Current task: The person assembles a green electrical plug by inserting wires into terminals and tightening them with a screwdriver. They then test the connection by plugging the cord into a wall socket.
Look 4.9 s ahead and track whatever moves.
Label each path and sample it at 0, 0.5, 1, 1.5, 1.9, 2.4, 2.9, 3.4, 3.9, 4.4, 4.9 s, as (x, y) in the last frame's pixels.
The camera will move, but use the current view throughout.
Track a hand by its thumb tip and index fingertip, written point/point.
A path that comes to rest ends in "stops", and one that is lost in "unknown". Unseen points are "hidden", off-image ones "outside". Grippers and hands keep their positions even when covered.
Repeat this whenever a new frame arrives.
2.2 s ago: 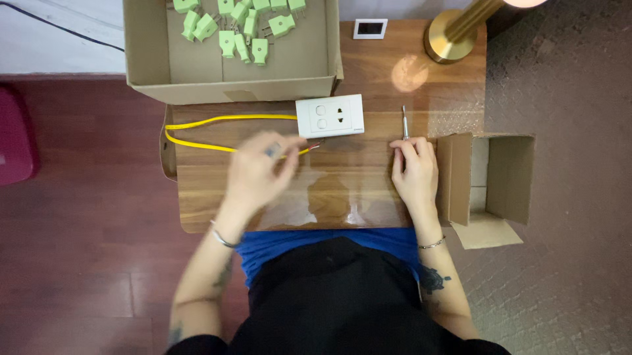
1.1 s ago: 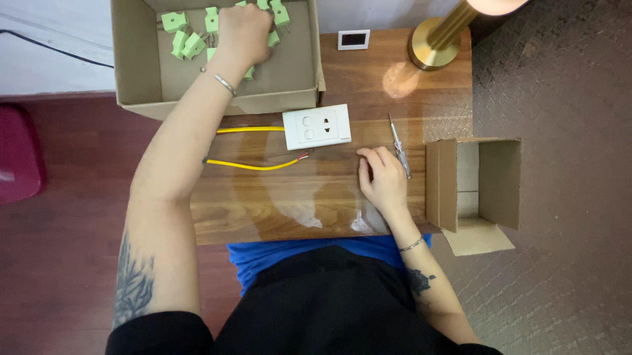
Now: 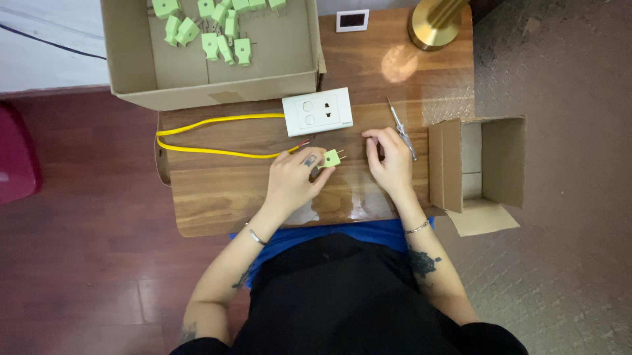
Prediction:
left hand: (331, 169)/(319, 167) (331, 165)/(322, 166) (285, 144)/(285, 144) (274, 136)/(277, 135) (276, 135)/(280, 134) (283, 140)/(287, 139) (286, 140)/(290, 138) (282, 138)/(286, 134) (307, 153)/(309, 148) (334, 165)/(334, 150) (335, 165)/(332, 149)

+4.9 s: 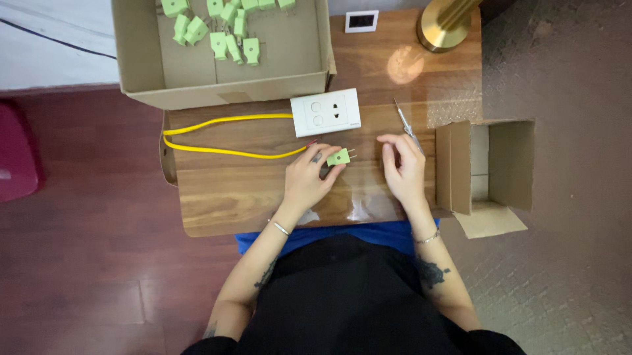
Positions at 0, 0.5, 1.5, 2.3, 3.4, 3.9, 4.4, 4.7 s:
clear-handled screwdriver: (407, 127) (405, 123) (404, 137) (405, 137) (376, 144) (369, 143) (364, 145) (362, 154)
right hand: (387, 144)/(378, 140) (402, 150)/(406, 132) (402, 152)/(412, 151) (406, 146)/(415, 147) (368, 140)/(381, 130) (356, 141)/(366, 132) (348, 144)/(357, 137) (346, 152)/(353, 147)

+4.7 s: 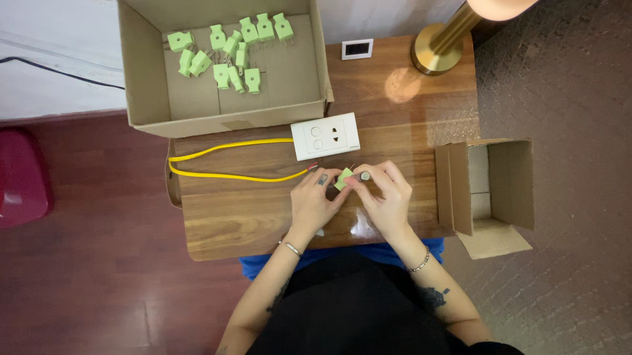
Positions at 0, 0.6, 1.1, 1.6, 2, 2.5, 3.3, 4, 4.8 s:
clear-handled screwdriver: (362, 177) (348, 183) (355, 182) (352, 178) (355, 187) (358, 180) stops
right hand: (347, 176)/(353, 171) (342, 182)/(338, 184) (344, 197)/(345, 170) (357, 178)/(338, 173) (341, 195)/(347, 182) (345, 190)/(349, 172) (337, 197)/(347, 180) (344, 195)/(352, 174) (345, 190)/(356, 178)

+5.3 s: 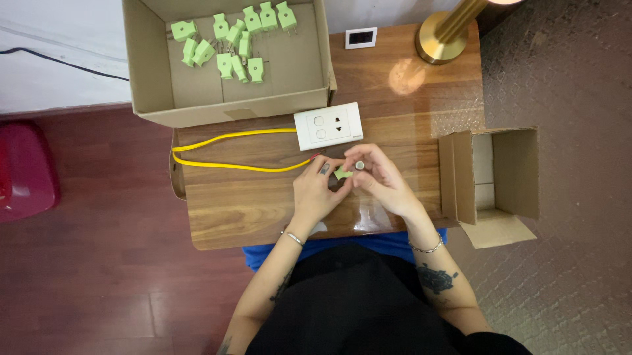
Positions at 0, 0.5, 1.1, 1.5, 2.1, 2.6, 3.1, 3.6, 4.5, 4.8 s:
clear-handled screwdriver: (357, 166) (360, 166) (360, 171) (356, 162) (358, 169) (357, 166) (357, 172) (359, 163) (384, 165) (406, 158)
right hand: (357, 175)/(347, 153) (351, 173)/(350, 163) (345, 179)/(354, 165) (357, 167)/(342, 154) (343, 177)/(352, 165) (348, 179)/(348, 154) (345, 177)/(351, 167) (359, 167)/(349, 157) (379, 166)/(383, 156) (398, 158)/(404, 154)

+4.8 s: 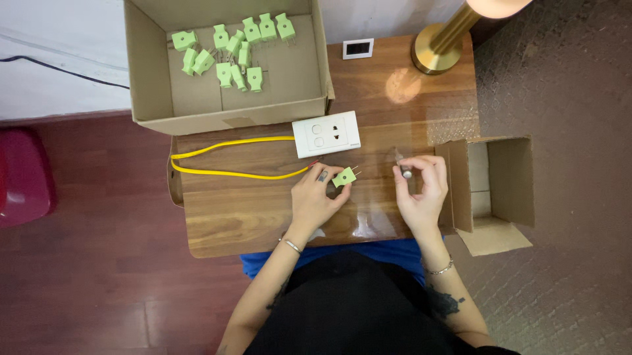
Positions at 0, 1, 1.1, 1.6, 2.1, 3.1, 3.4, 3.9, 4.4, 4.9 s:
green plug cover: hidden hidden hidden hidden hidden hidden hidden hidden (348, 186) (356, 167)
clear-handled screwdriver: (403, 166) (401, 137) stops
left hand: (347, 185)/(342, 172) (349, 186)/(342, 172) (348, 186)/(341, 173) (348, 188)/(342, 173) (344, 188)/(339, 172) (342, 198)/(340, 181) (342, 199)/(341, 182) stops
right hand: (395, 166)/(401, 162) (403, 166)/(397, 147) (403, 166)/(397, 147) (374, 172)/(363, 166) (372, 168)/(363, 162) (359, 185)/(354, 174) (350, 196)/(350, 179) (351, 196)/(349, 180) (352, 195)/(351, 178) (363, 177)/(361, 160)

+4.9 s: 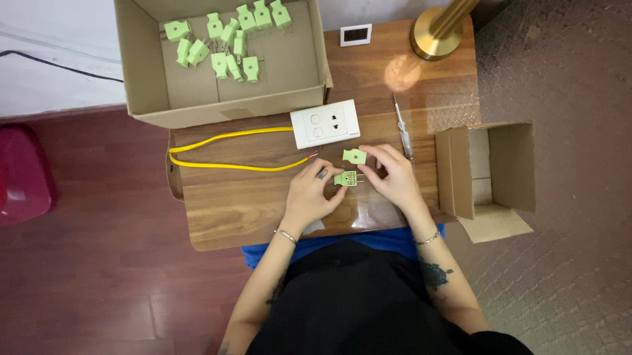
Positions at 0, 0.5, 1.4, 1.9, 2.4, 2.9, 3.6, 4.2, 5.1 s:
metal plug prong: (359, 176) (359, 174) (360, 174) (359, 173) (359, 173) (359, 172) (358, 172) (363, 163) (363, 160)
right hand: (362, 166)/(360, 149) (362, 164)/(355, 155) (361, 163)/(354, 159) (369, 157)/(363, 152) (369, 159)/(363, 153) (364, 165)/(361, 163) (362, 171)/(362, 171) (370, 164)/(371, 165) (361, 179)/(361, 176)

